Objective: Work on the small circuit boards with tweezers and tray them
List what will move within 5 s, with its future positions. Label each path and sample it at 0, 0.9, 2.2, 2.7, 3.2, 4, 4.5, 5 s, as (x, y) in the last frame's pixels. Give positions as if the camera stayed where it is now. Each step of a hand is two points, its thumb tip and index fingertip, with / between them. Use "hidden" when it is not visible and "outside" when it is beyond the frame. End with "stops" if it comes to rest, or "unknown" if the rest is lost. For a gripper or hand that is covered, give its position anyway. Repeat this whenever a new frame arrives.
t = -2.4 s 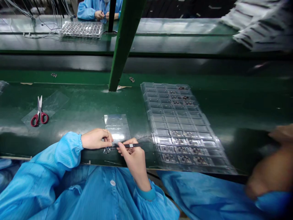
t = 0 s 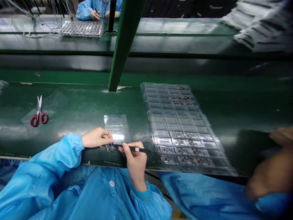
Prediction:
small circuit board: (109, 147) (112, 146) (112, 149) (112, 149) (112, 148) (112, 152) (91, 83) (67, 75)
left hand: (115, 141)/(112, 143) (115, 140)/(113, 142) (115, 144)/(115, 145) (114, 144)/(115, 145) (113, 143)/(115, 145) (115, 148)/(116, 148) (93, 77)/(94, 78) unknown
right hand: (123, 142)/(128, 146) (133, 142)/(128, 141) (117, 146)/(120, 142) (117, 146)/(120, 142) (116, 147)/(119, 141) (117, 147)/(120, 143) unknown

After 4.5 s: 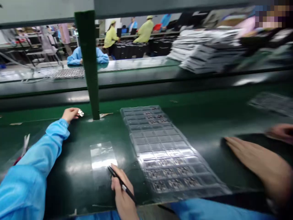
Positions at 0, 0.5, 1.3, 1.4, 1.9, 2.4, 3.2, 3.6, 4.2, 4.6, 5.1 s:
black tweezers: (118, 184) (117, 182) hidden hidden hidden hidden (112, 180) (110, 181) (113, 180) stops
small circuit board: (81, 113) (57, 111) stops
small circuit board: hidden hidden hidden hidden hidden (132, 135) (98, 178) (98, 179) (97, 182) (97, 182) (97, 185)

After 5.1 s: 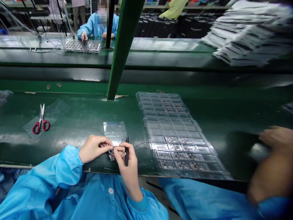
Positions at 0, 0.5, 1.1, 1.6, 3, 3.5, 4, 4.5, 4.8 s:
black tweezers: (127, 152) (127, 154) (140, 153) (136, 155) (132, 154) (136, 157) (134, 156) stops
small circuit board: (111, 154) (112, 152) (106, 147) (111, 158) stops
left hand: (112, 147)/(112, 149) (111, 148)/(112, 148) (107, 141)/(106, 145) (112, 152)/(110, 155) (114, 152)/(113, 154) (113, 152)/(114, 154) (115, 150)/(112, 153) stops
right hand: (115, 150)/(119, 146) (115, 150)/(119, 147) (137, 148)/(131, 142) (127, 150)/(129, 154) (122, 149)/(127, 155) (128, 151)/(131, 156) (126, 149)/(129, 155) stops

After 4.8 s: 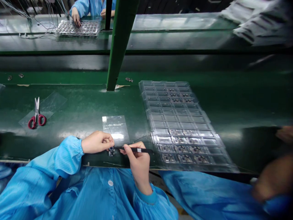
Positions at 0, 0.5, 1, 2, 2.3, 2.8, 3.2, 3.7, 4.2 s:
black tweezers: (133, 150) (133, 150) (133, 151) (137, 149) (131, 150) (127, 148) (129, 146) stops
left hand: (114, 144)/(112, 147) (114, 146)/(112, 147) (113, 145)/(112, 148) (113, 141)/(111, 143) (114, 142)/(112, 145) (112, 143)/(116, 143) (112, 143)/(116, 138) stops
right hand: (124, 144)/(128, 148) (124, 144)/(128, 148) (125, 145)/(129, 150) (134, 142)/(131, 144) (118, 145)/(121, 141) stops

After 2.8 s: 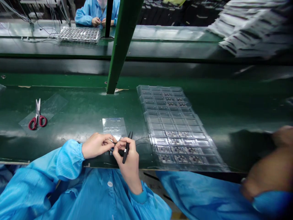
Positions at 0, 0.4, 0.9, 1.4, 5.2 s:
small circuit board: (113, 149) (112, 148) (112, 148) (109, 148) (51, 71)
left hand: (113, 144)/(116, 144) (112, 144)/(116, 139) (112, 145)/(116, 139) (112, 145)/(116, 139) (161, 106)/(162, 103)

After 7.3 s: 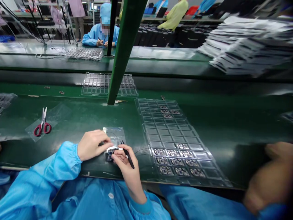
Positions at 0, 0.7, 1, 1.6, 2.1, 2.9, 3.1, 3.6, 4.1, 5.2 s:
black tweezers: (128, 155) (129, 155) (129, 157) (137, 160) (129, 161) (127, 162) (128, 161) (135, 163) (130, 162) (130, 161)
small circuit board: (110, 155) (112, 156) (113, 156) (106, 150) (105, 164) (107, 165) (107, 165) (108, 164) (109, 161) (109, 162)
left hand: (112, 143)/(110, 143) (113, 149)/(114, 150) (113, 151)/(114, 151) (108, 143)/(107, 147) (108, 159)/(107, 161) (109, 161)/(107, 162) (109, 161)/(107, 162) (111, 159)/(109, 161) (112, 156)/(110, 158) (113, 157)/(111, 158)
right hand: (113, 154)/(118, 148) (115, 153)/(120, 148) (116, 153)/(120, 149) (135, 156)/(129, 149) (121, 156)/(122, 158) (120, 157)/(123, 163) (120, 156)/(123, 162) (127, 158)/(129, 163) (123, 156)/(126, 161) (122, 156)/(125, 160)

